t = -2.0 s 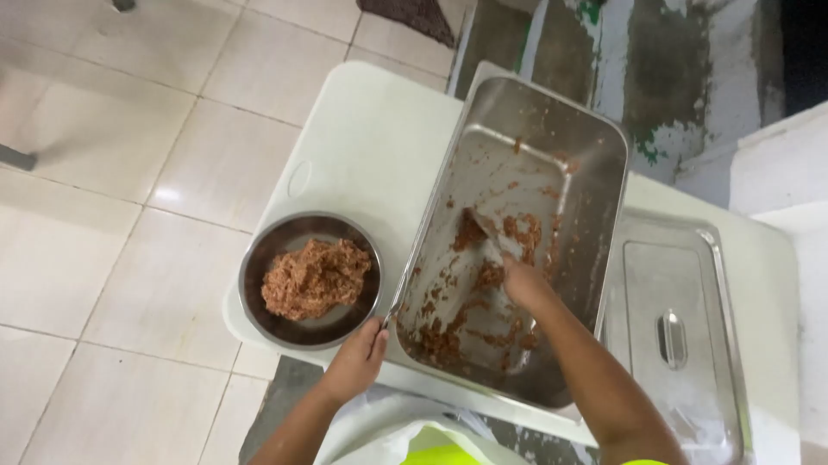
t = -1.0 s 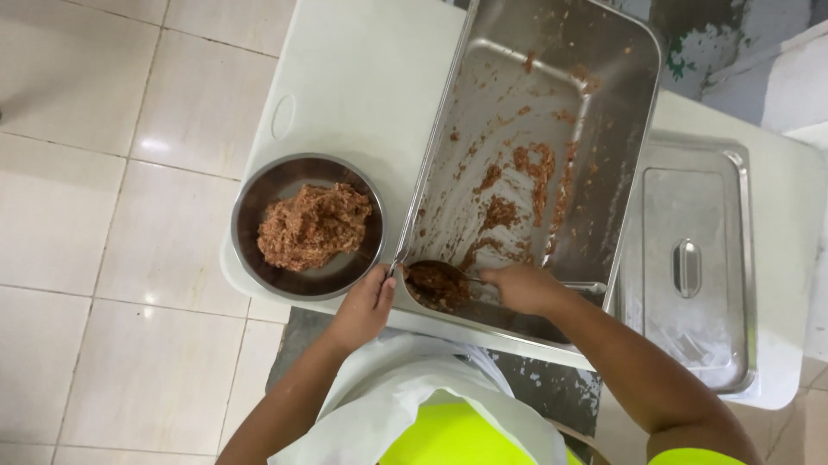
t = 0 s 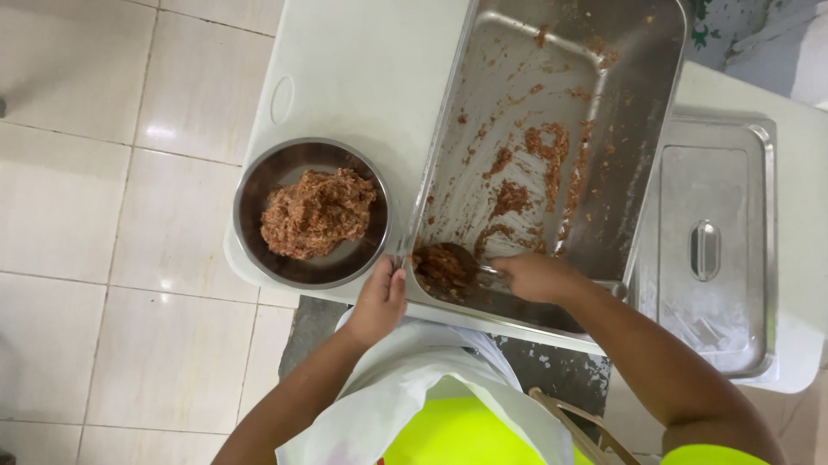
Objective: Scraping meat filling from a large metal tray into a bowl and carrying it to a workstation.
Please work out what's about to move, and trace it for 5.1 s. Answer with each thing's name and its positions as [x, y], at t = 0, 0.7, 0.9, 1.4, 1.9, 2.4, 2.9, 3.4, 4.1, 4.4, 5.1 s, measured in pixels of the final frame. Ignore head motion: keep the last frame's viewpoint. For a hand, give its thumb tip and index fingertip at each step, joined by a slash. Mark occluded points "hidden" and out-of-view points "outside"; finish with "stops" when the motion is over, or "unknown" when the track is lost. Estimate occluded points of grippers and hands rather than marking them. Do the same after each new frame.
large metal serving spoon: [507, 273] [507, 278] [508, 272] [466, 205] [389, 211] [479, 203] [512, 234] [487, 187] [500, 185] [507, 192] [422, 220]
metal fork: [396, 262] [400, 248] [382, 243] [266, 262] [218, 281] [268, 261] [371, 253] [385, 270] [394, 272] [385, 264] [255, 308]
left hand: [402, 273]/[405, 282] [392, 263]/[409, 272] [375, 261]/[396, 267] [276, 283]/[299, 279] [232, 299]/[254, 293] [278, 280]/[298, 281] [374, 271]/[376, 274] [387, 281]/[391, 287] [400, 283]/[397, 302] [393, 285]/[394, 293] [272, 314]/[289, 314]
right hand: [509, 276]/[495, 277] [520, 272]/[499, 275] [527, 273]/[505, 273] [497, 230]/[475, 205] [398, 224]/[371, 207] [508, 229]/[485, 200] [518, 239]/[507, 231] [465, 206]/[474, 203] [472, 212]/[483, 207] [482, 212]/[495, 205] [424, 233]/[413, 228]

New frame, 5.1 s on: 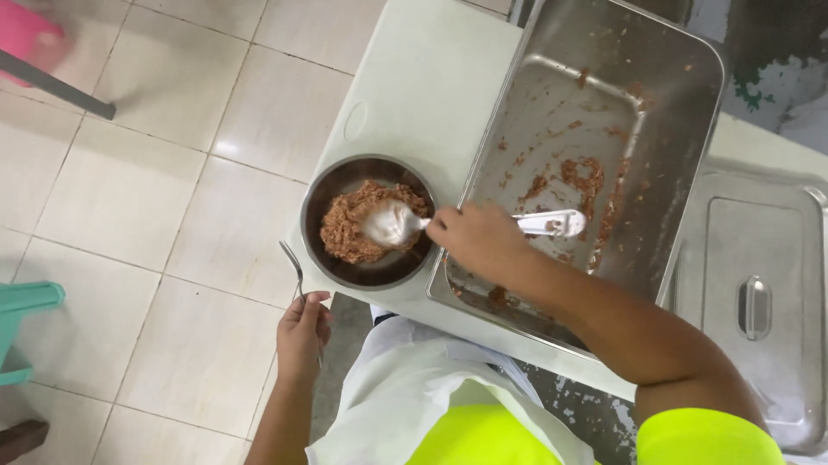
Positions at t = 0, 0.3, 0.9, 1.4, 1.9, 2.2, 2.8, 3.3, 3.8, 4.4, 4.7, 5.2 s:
large rectangular steel tray: [582, 174] [582, 174] [582, 174] [575, 170] [574, 167] [566, 166] [565, 162] [570, 163] [570, 159] [572, 175] stops
large metal serving spoon: [459, 223] [468, 213] [620, 201] [553, 218] [561, 221] [626, 180] [657, 90] [613, 162] [610, 236] [601, 274] [524, 274] [586, 243]
metal fork: [300, 287] [305, 280] [416, 254] [422, 256] [426, 254] [426, 246] [433, 249] [423, 233] [418, 230] [412, 234] [415, 236] [427, 236]
left hand: [314, 295]/[328, 297] [320, 291]/[334, 293] [423, 275]/[426, 276] [427, 278]/[429, 281] [428, 277]/[429, 281] [428, 268]/[433, 275] [436, 264]/[434, 280] [431, 253]/[439, 266] [426, 249]/[436, 265] [416, 252]/[425, 262] [417, 253]/[428, 263] [426, 249]/[433, 267]
right hand: [460, 236]/[450, 229] [474, 218]/[466, 218] [618, 214]/[618, 203] [554, 250]/[556, 225] [562, 258]/[561, 238] [636, 202]/[638, 187] [651, 109]/[658, 104] [611, 204]/[618, 198] [591, 264]/[596, 269] [562, 291]/[564, 296] [508, 269]/[513, 282] [590, 249]/[591, 256]

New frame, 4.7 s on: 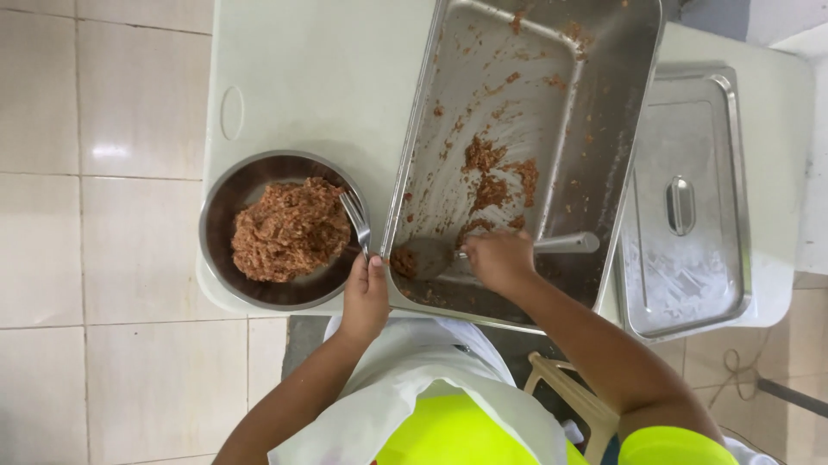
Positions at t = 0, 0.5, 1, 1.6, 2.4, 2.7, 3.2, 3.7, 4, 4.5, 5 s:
large metal serving spoon: [485, 251] [539, 206] [488, 209] [482, 211] [369, 230] [409, 212] [372, 235] [385, 235] [399, 232] [404, 244] [411, 243]
metal fork: [364, 240] [377, 240] [379, 238] [388, 238] [146, 325] [152, 329] [169, 304] [179, 300] [185, 289] [300, 270] [268, 275]
left hand: [371, 260]/[384, 266] [379, 256]/[391, 271] [380, 254]/[390, 268] [386, 255]/[391, 266] [164, 338]/[193, 331] [167, 342]/[196, 336] [184, 320]/[215, 316] [194, 316]/[224, 314] [203, 316]/[233, 312] [295, 294]/[300, 299] [269, 295]/[278, 303]
right hand: [468, 250]/[475, 260] [545, 213]/[546, 217] [491, 225]/[492, 213] [488, 220]/[481, 216] [367, 241]/[369, 239] [379, 226]/[376, 224] [367, 249]/[357, 245] [385, 250]/[376, 249] [398, 240]/[393, 233] [394, 249]/[391, 243] [410, 249]/[407, 250]

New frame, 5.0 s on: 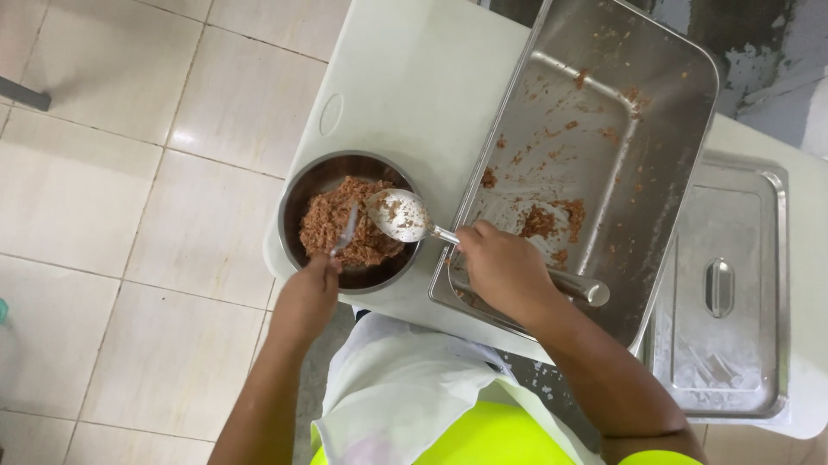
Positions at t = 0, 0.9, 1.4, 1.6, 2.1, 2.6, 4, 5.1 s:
large rectangular steel tray: [580, 174] [580, 174] [579, 176] [578, 174] [571, 170] [571, 165] [560, 167] [560, 167]
large metal serving spoon: [470, 244] [569, 205] [534, 207] [527, 235] [520, 284] [560, 180] [533, 275] [440, 223]
metal fork: [338, 248] [419, 255] [421, 255] [421, 257] [423, 245] [426, 249] [420, 246] [227, 283]
left hand: [336, 264]/[338, 276] [422, 272]/[419, 277] [432, 279]/[428, 278] [434, 279]/[430, 278] [431, 268]/[431, 273] [433, 267]/[429, 280] [418, 264]/[422, 275] [249, 298]/[262, 293]
right hand: [468, 249]/[464, 251] [572, 213]/[568, 211] [539, 219]/[531, 212] [540, 250]/[522, 239] [517, 292]/[499, 281] [559, 176]/[553, 183] [531, 279]/[516, 274] [439, 231]/[433, 228]

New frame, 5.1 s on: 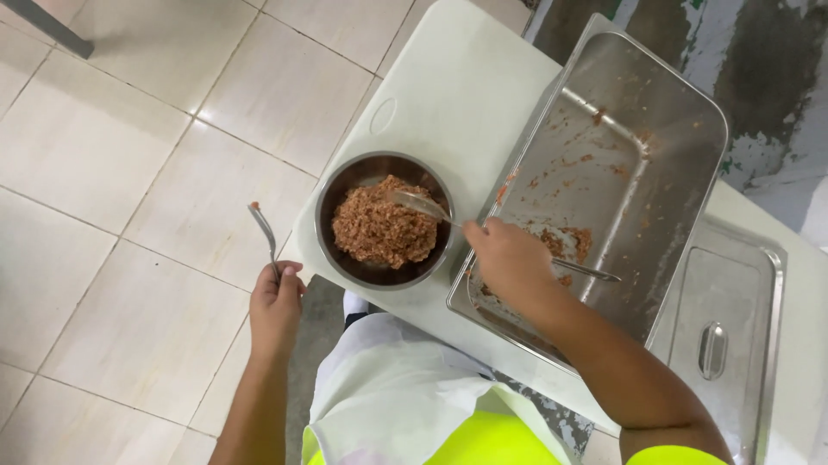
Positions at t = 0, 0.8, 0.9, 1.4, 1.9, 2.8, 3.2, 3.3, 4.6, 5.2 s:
large rectangular steel tray: [593, 207] [593, 207] [593, 207] [600, 210] [611, 215] [600, 213] [602, 217] [600, 221] [599, 230] [599, 232]
large metal serving spoon: [485, 235] [640, 298] [636, 299] [635, 301] [604, 284] [604, 213] [654, 205] [651, 205] [652, 198] [653, 207]
metal fork: [272, 252] [445, 256] [449, 259] [465, 241] [509, 252] [486, 255] [473, 258] [470, 261] [468, 269] [468, 270]
left hand: [289, 271]/[302, 269] [442, 271]/[446, 284] [443, 276]/[449, 290] [465, 259]/[467, 270] [508, 278]/[502, 284] [488, 286]/[480, 294] [478, 283]/[471, 293] [475, 285]/[467, 296] [467, 288]/[455, 299] [469, 288]/[457, 300]
right hand: [483, 243]/[477, 239] [624, 282]/[637, 285] [625, 287]/[631, 286] [631, 300]/[635, 287] [601, 303]/[608, 295] [604, 251]/[607, 228] [632, 233]/[638, 227] [631, 227]/[649, 220] [625, 222]/[653, 202] [631, 222]/[645, 211]

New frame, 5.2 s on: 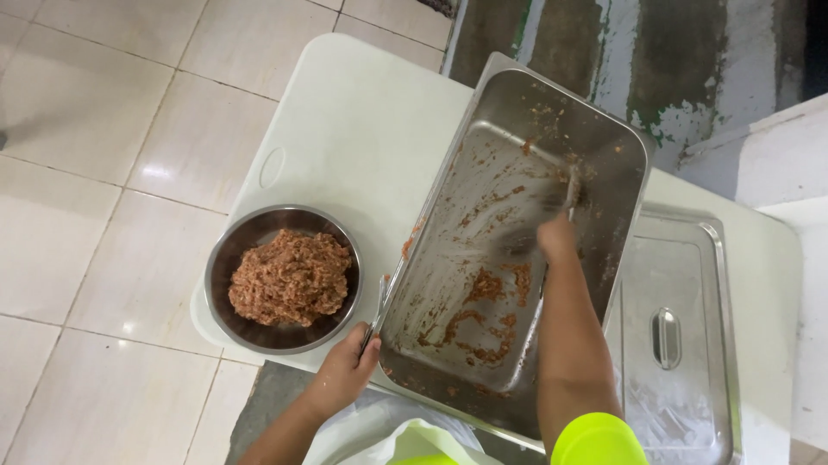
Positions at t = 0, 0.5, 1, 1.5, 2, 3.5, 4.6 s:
large metal serving spoon: [569, 209] [517, 215] [487, 237] [493, 231] [530, 214] [514, 192] [519, 149]
right hand: [550, 229]/[565, 213] [517, 242]/[517, 207] [484, 270]/[491, 231] [497, 266]/[502, 226] [525, 239]/[524, 222] [522, 212]/[520, 192] [541, 162]/[529, 171]

